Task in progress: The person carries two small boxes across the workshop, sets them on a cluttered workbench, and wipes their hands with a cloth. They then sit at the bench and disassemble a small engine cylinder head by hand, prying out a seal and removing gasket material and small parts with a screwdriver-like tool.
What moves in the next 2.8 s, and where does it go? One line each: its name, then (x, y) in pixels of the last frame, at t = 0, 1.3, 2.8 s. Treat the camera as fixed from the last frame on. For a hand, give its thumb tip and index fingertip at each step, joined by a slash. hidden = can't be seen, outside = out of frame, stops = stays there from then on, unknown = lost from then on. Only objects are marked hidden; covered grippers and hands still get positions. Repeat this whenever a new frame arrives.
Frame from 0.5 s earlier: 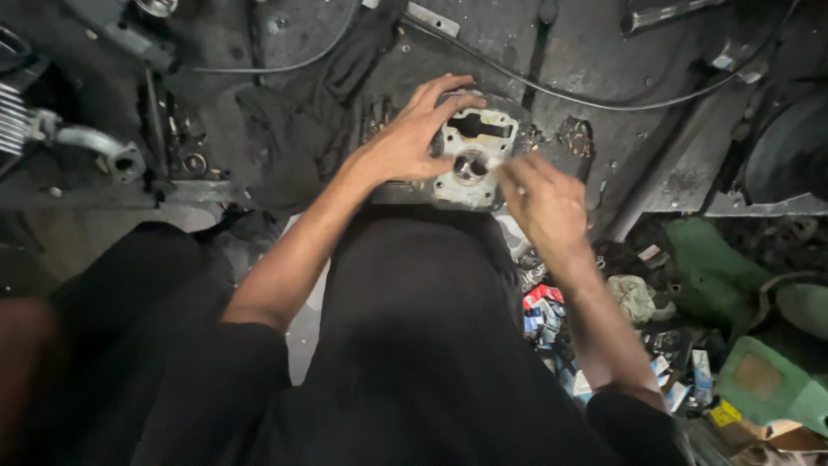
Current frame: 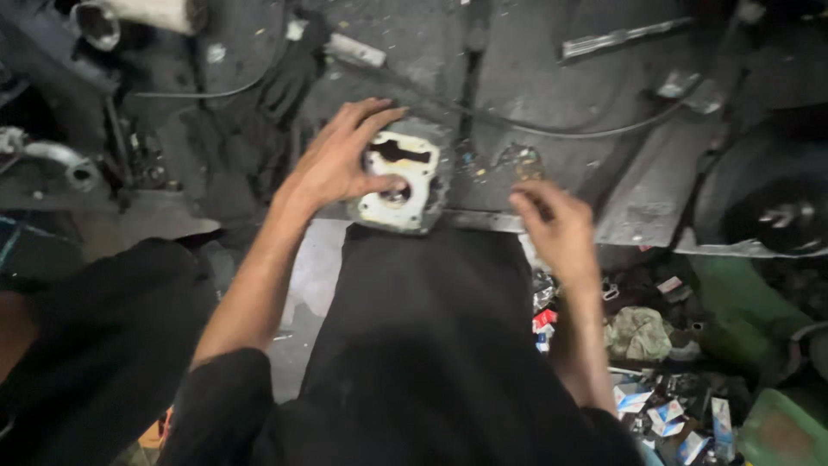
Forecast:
small engine cylinder head: (402, 175) (454, 158) (454, 164)
left hand: (399, 188)/(399, 110) (409, 171)/(397, 146) (373, 99)/(341, 47)
right hand: (512, 195)/(518, 180) (498, 177)/(501, 165) (376, 229)/(392, 166)

